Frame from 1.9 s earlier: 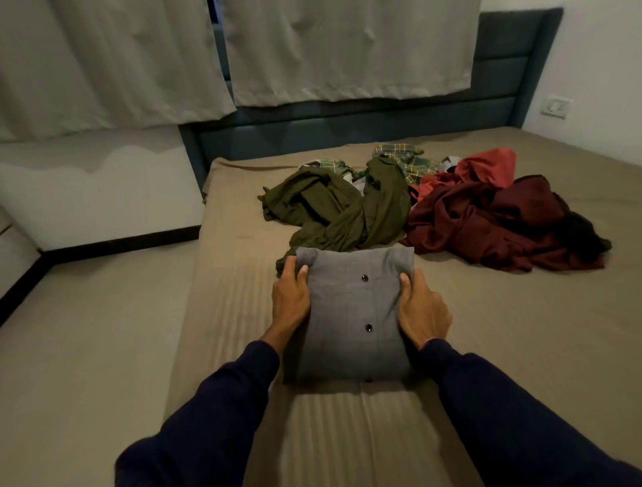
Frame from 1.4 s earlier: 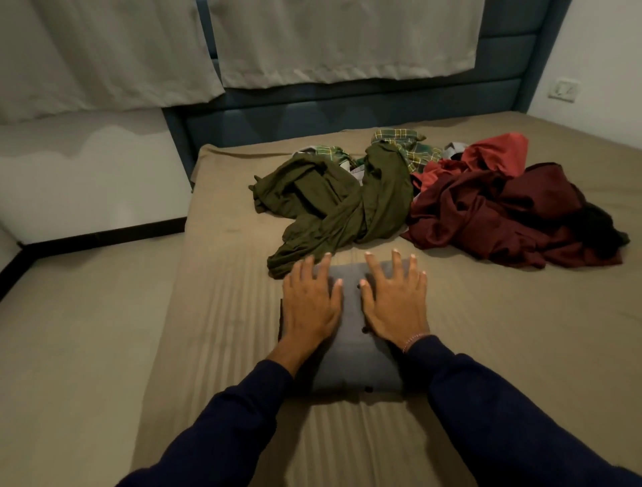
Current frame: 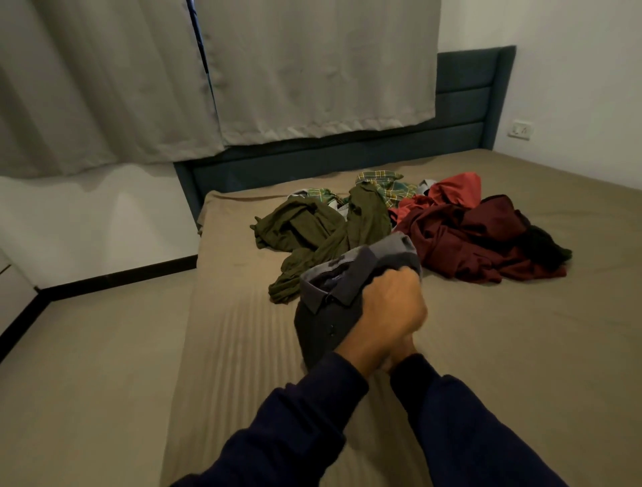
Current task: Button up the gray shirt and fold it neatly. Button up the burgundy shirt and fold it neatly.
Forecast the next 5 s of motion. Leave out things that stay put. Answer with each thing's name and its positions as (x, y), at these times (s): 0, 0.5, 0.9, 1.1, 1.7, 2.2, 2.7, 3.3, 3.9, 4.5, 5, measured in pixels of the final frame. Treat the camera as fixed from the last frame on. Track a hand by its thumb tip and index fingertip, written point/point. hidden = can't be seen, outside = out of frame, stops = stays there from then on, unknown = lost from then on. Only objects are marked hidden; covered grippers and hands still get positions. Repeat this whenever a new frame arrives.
gray button-up shirt: (346, 301) (401, 399) (397, 396) (396, 394) (385, 374) (394, 375) (474, 390) outside outside outside outside
left hand: (411, 291)/(401, 279) (343, 355)/(341, 355) (331, 351)/(331, 360) (326, 343)/(325, 349) (328, 326)/(319, 332) (343, 340)/(345, 342) (413, 338)/(411, 347) outside outside (530, 291)/(516, 297) (423, 266)/(423, 269)

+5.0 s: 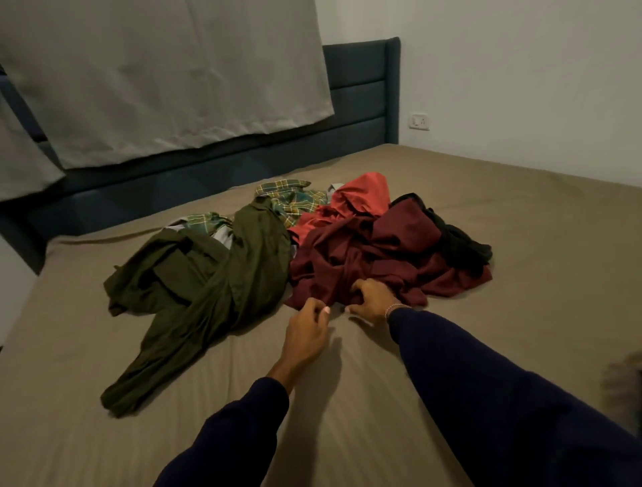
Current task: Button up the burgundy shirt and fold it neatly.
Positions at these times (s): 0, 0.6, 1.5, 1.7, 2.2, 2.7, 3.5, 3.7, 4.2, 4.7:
burgundy button-up shirt: (373, 256) (356, 317) hidden outside hidden hidden hidden hidden hidden hidden
left hand: (325, 308)/(327, 311) (282, 328)/(286, 343) unknown
right hand: (346, 312)/(352, 295) (290, 373)/(281, 359) unknown

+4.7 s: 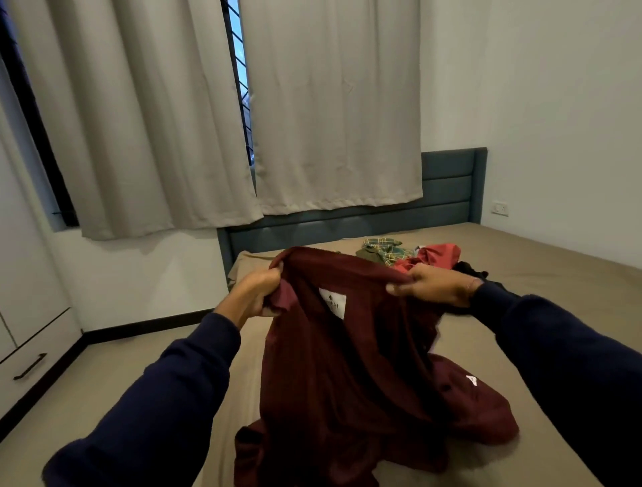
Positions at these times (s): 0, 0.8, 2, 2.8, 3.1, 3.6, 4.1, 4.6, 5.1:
burgundy button-up shirt: (351, 387) (337, 251) (372, 410) (366, 405) (368, 407) (372, 407) (368, 407) stops
left hand: (283, 263)/(289, 275) outside (345, 424)/(329, 421) (374, 435)/(374, 431) (393, 433)/(374, 454) (382, 437)/(372, 429) (382, 426)/(377, 429) (371, 455)/(367, 437) (381, 475)/(372, 474)
right hand: (386, 288)/(396, 301) outside (407, 384)/(409, 387) (397, 432)/(411, 441) (411, 476)/(420, 459) (412, 442)/(425, 440) (390, 436)/(401, 438) (395, 444)/(403, 464) (409, 431)/(402, 411)

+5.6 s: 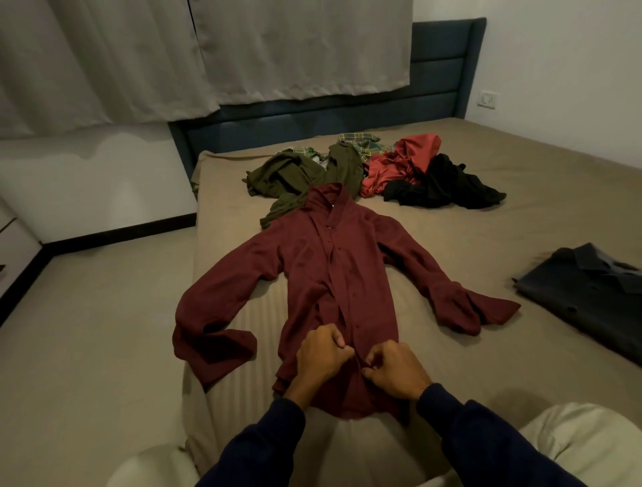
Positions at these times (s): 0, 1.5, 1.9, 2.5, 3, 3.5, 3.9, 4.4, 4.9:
left hand: (349, 349)/(342, 347) (350, 324)/(351, 330) (352, 326)/(352, 333) (348, 329)/(355, 339) (352, 356)/(346, 349) (329, 306)/(331, 309) (338, 297)/(343, 304) (363, 289)/(362, 289) (374, 290)/(368, 276)
right hand: (362, 369)/(369, 371) (358, 330)/(355, 326) (355, 337)/(355, 334) (353, 339)/(352, 331) (356, 345)/(356, 357) (341, 307)/(356, 298) (357, 293)/(362, 302) (366, 292)/(366, 296) (387, 277)/(389, 287)

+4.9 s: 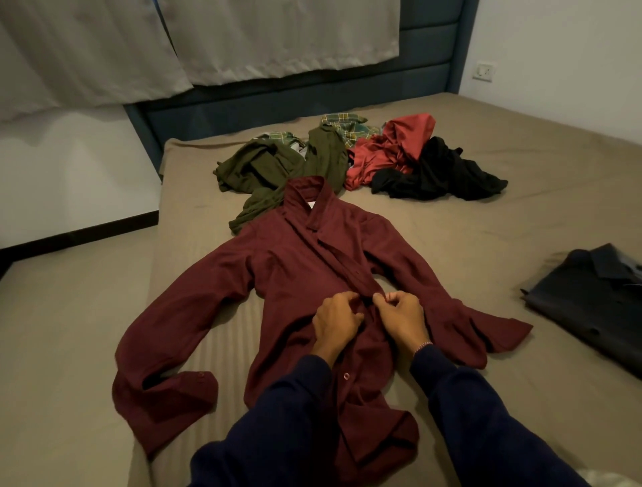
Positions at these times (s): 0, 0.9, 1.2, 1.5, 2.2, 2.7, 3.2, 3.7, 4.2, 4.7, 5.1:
burgundy button-up shirt: (331, 316) (327, 314) (329, 316) (331, 315) (330, 314) (328, 311) (329, 313) (329, 310) (325, 296) (325, 291) (321, 289)
left hand: (361, 310)/(354, 292) (341, 295)/(342, 298) (349, 279)/(348, 283) (351, 266)/(350, 272) (336, 279)/(337, 281) (335, 286)/(337, 285) (337, 291)/(338, 286) (328, 281)/(325, 278) (316, 258)/(311, 260) (313, 249)/(315, 253) (315, 247)/(318, 249)
right hand: (376, 295)/(379, 308) (352, 295)/(349, 296) (359, 284)/(356, 280) (360, 276)/(357, 268) (341, 289)/(343, 281) (340, 295)/(341, 289) (346, 297)/(341, 293) (345, 263)/(355, 274) (332, 249)/(336, 255) (329, 253)/(335, 245) (327, 243)/(325, 247)

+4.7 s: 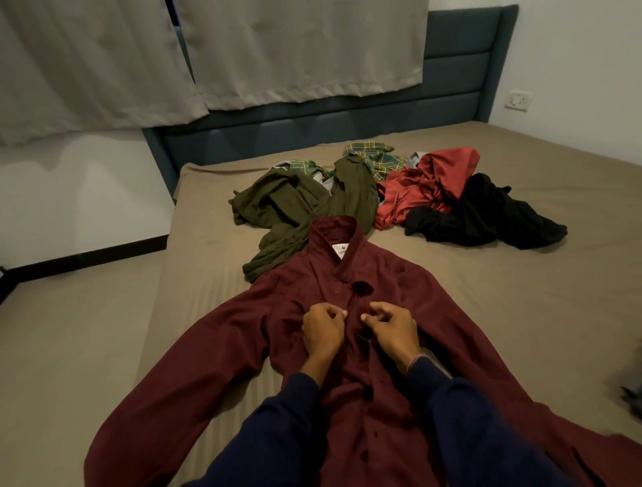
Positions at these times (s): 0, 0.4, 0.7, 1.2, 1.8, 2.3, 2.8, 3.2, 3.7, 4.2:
burgundy button-up shirt: (356, 367) (352, 363) (353, 364) (353, 366) (350, 370) (350, 372) (349, 376) (349, 378) (349, 380) (351, 383)
left hand: (342, 310)/(344, 315) (344, 307)/(349, 311) (347, 305)/(351, 307) (347, 304)/(349, 305) (346, 307)/(349, 309) (358, 316)/(358, 323) (348, 322)/(342, 319) (348, 323)/(337, 321) (346, 329)/(338, 324) (349, 327)/(338, 328)
right hand: (363, 316)/(369, 305) (359, 303)/(357, 308) (360, 306)/(358, 307) (355, 308)/(360, 312) (356, 312)/(352, 311) (354, 323)/(352, 328) (353, 329)/(353, 327) (351, 333)/(354, 330) (346, 338)/(351, 329) (355, 332)/(353, 330)

